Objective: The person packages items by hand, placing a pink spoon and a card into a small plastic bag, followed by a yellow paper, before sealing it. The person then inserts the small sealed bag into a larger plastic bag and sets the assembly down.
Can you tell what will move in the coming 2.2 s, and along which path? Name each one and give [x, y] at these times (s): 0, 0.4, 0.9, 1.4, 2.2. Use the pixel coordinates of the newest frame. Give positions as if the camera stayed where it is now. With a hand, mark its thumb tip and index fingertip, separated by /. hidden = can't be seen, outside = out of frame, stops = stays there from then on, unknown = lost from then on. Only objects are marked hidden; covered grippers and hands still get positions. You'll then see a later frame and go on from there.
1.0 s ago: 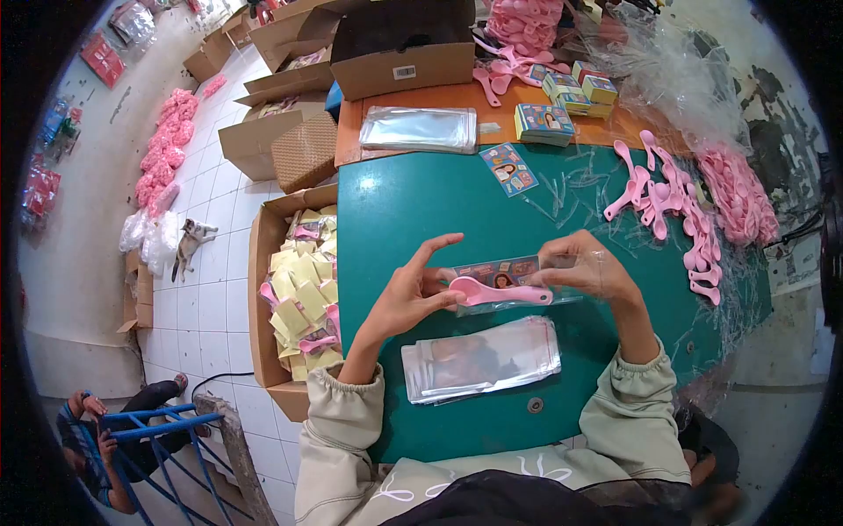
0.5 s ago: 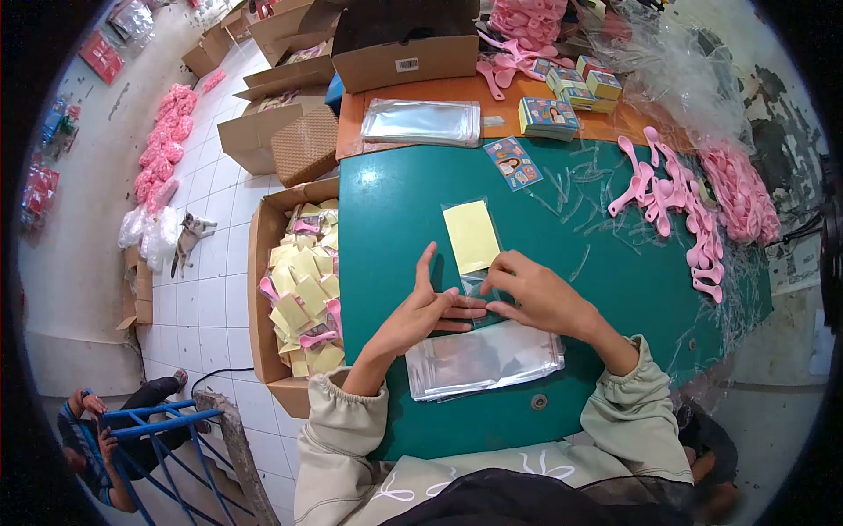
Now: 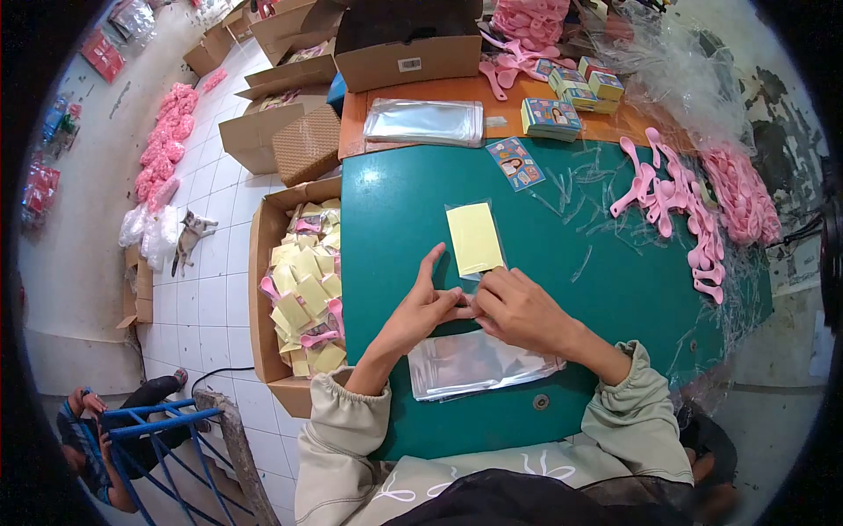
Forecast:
left hand: [458, 289]/[441, 249] [470, 293]/[444, 248] [468, 291]/[473, 269] [462, 293]/[461, 285] [470, 283]/[457, 267]
right hand: [483, 317]/[485, 307] [487, 323]/[488, 314] [657, 194]/[659, 176] [508, 289]/[513, 276] [511, 263]/[515, 257]

